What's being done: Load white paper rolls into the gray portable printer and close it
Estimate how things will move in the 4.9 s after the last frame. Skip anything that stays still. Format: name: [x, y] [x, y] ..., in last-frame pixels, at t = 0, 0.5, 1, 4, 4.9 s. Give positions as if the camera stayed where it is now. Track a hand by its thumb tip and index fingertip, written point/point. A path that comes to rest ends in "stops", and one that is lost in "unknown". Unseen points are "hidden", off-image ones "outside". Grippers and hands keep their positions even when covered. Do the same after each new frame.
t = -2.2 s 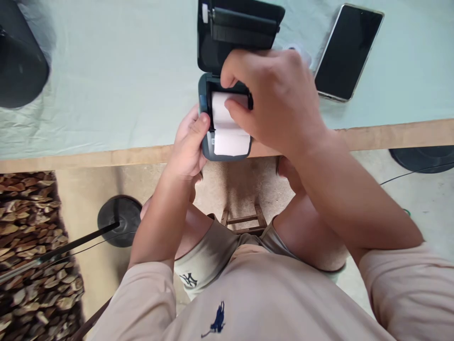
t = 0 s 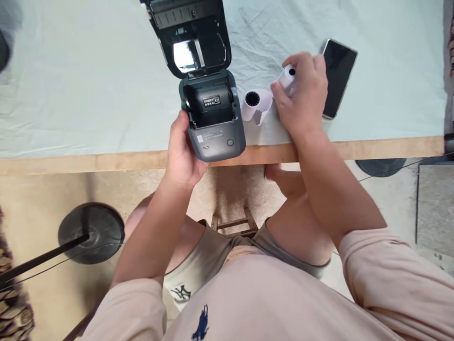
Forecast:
gray portable printer: [209, 95] [216, 110] [222, 117] [234, 101] [220, 106]
white paper roll with narrow core: [287, 80] [229, 86] [228, 100] [233, 126] [247, 113]
left hand: [182, 106]/[212, 104] [194, 111]/[214, 107] [203, 111]/[219, 115] [218, 121]/[224, 113] [213, 111]/[222, 110]
right hand: [278, 87]/[284, 64] [250, 102]/[222, 66] [247, 111]/[227, 98] [242, 129]/[231, 111] [263, 119]/[245, 112]

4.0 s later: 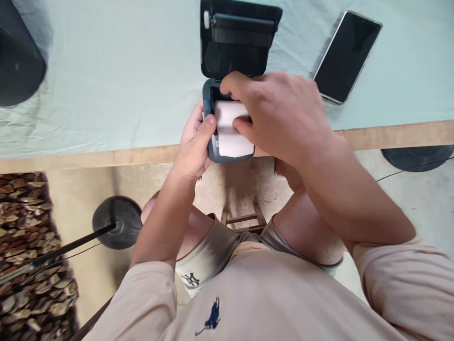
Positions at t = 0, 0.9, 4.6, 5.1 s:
gray portable printer: [228, 89] [216, 95] hidden [253, 49]
white paper roll with narrow core: [231, 116] [243, 101] hidden hidden
left hand: [213, 111]/[221, 103] [210, 102]/[219, 100] unknown
right hand: [241, 119]/[230, 100] [261, 106]/[240, 99] unknown

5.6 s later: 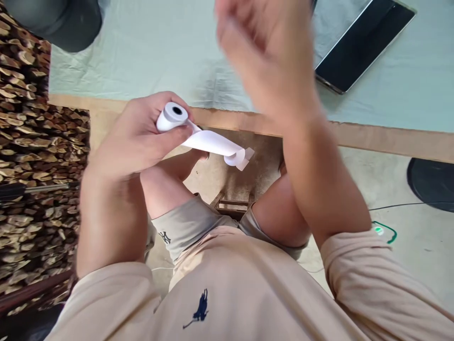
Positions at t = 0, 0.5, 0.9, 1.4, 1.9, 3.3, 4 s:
gray portable printer: [265, 43] [252, 67] stops
white paper roll with narrow core: [172, 117] [215, 93] [210, 97] [216, 114] [195, 118] [195, 120] [196, 126]
left hand: [199, 137]/[192, 128] [232, 122]/[225, 96] [217, 107]/[220, 93] [227, 140]/[224, 110] [200, 133]/[205, 112] [194, 147]/[195, 126] [174, 126]/[203, 123]
right hand: [233, 22]/[224, 39] [237, 130]/[240, 120] [217, 156]/[217, 161] [222, 116]/[229, 104] [202, 126]/[217, 121] [182, 136]/[207, 121] [198, 133]/[201, 120]

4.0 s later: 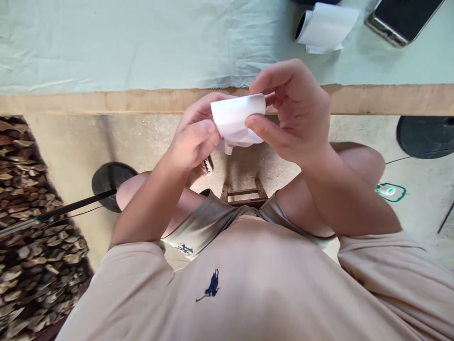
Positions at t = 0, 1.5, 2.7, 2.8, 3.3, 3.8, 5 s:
white paper roll with narrow core: [238, 112] [226, 106] [239, 104] [239, 104] [236, 108] [228, 114] [235, 119]
left hand: [205, 118]/[236, 107] [226, 132]/[218, 96] [244, 127]/[241, 97] [241, 127]/[240, 98] [239, 121]/[232, 97] [230, 118]/[233, 107] [234, 124]/[234, 109]
right hand: [249, 122]/[250, 101] [236, 128]/[241, 104] [245, 116]/[251, 104] [245, 114]/[248, 102] [237, 119]/[243, 105] unknown

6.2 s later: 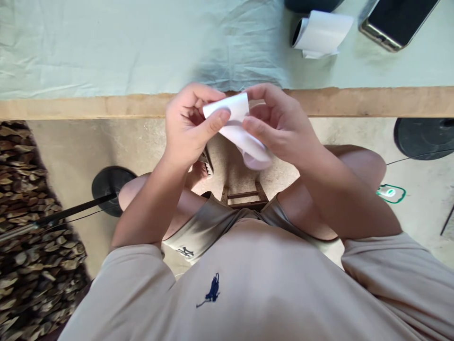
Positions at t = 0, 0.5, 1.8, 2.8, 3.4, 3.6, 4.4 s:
white paper roll with narrow core: [226, 108] [223, 98] [238, 111] [234, 109] [239, 116] [238, 113] [238, 110]
left hand: [222, 118]/[219, 101] [224, 123]/[215, 87] [237, 130]/[229, 102] [231, 123]/[238, 91] [246, 139]/[237, 106] [245, 133]/[239, 105] [236, 120]/[239, 102]
right hand: [240, 125]/[238, 107] [228, 172]/[211, 158] [247, 119]/[245, 105] [238, 126]/[235, 80] [245, 121]/[243, 105] [245, 119]/[243, 103] [251, 119]/[244, 101]

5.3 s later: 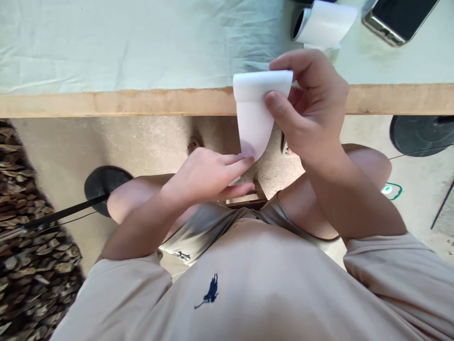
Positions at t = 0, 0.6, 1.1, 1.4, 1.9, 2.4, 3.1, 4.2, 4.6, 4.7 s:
white paper roll with narrow core: [262, 85] [236, 131] [231, 111] [235, 113] [236, 117] [244, 126] [268, 104] [280, 110] [258, 110] [255, 120]
left hand: [249, 183]/[251, 163] [234, 146]/[236, 134] [232, 128]/[234, 101] [232, 128]/[236, 101] [241, 129]/[241, 110] [242, 140]/[237, 123] [243, 172]/[245, 135] [241, 140]/[244, 134] [256, 130]/[250, 103] [252, 128]/[251, 109]
right hand: [269, 97]/[270, 76] [247, 145]/[239, 135] [246, 127]/[231, 82] [251, 113]/[236, 98] [242, 125]/[240, 108] [242, 123]/[242, 121] [259, 115]/[266, 97] [273, 128]/[279, 107] [256, 124]/[257, 100] [252, 135]/[258, 113]

